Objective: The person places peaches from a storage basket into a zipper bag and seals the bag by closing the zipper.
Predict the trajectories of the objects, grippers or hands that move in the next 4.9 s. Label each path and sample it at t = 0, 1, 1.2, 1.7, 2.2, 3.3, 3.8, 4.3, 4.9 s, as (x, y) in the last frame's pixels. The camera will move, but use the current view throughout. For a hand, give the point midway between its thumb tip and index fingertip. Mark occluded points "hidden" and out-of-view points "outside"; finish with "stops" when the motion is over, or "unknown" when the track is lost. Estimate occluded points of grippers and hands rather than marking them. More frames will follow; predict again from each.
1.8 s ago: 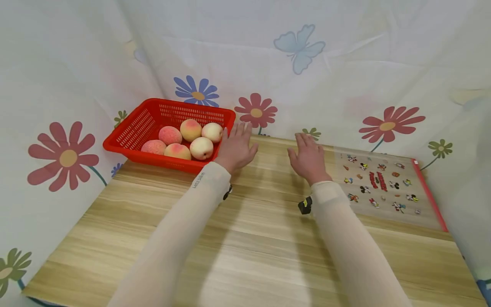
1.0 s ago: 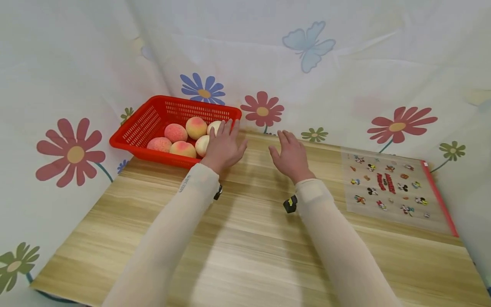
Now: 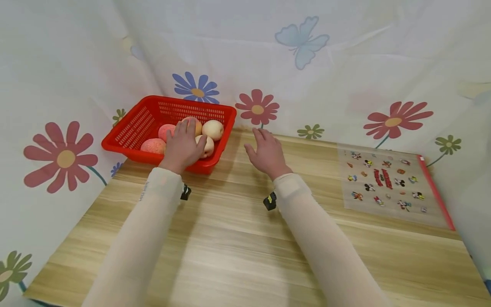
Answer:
right hand: (245, 138) (227, 137) (224, 138) (220, 139) (216, 141) (213, 141) (213, 140) (214, 140) (219, 140)

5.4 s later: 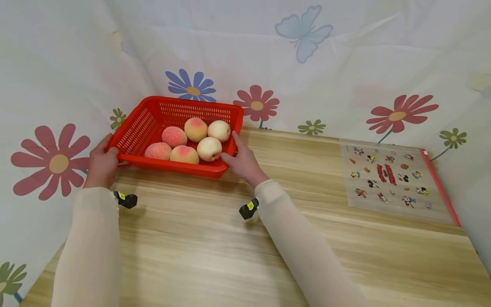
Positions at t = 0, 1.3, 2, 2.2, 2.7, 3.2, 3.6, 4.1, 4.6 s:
red plastic basket: (177, 136) (191, 139) (199, 141) (202, 141) (208, 142) (216, 143) (222, 143) (230, 144) (235, 144)
left hand: (114, 138) (127, 141) (134, 143) (136, 143) (142, 145) (150, 146) (157, 147) (165, 147) (171, 147)
right hand: (223, 142) (238, 144) (247, 145) (250, 146) (257, 147) (265, 148) (272, 148) (280, 149) (286, 150)

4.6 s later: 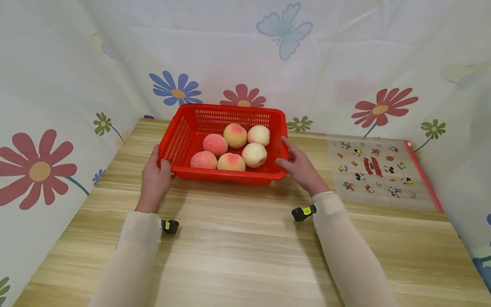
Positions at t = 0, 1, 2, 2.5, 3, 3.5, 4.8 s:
red plastic basket: (223, 143) (233, 143) stops
left hand: (158, 150) (170, 150) (174, 144) stops
right hand: (274, 147) (284, 148) (284, 148) (284, 148) (284, 148) (282, 149) (340, 147)

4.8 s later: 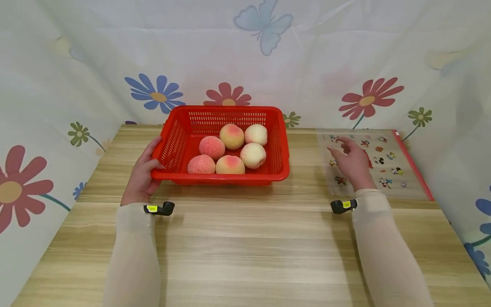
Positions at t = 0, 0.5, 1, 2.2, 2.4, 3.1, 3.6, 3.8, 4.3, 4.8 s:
clear cartoon-print zipper bag: (370, 162) (370, 162) (370, 161) (365, 166) (364, 167) (361, 168) (357, 168) stops
right hand: (329, 142) (340, 148) (342, 157) (340, 171) (340, 172) (338, 176) (337, 179) (337, 178) (347, 171) (345, 177)

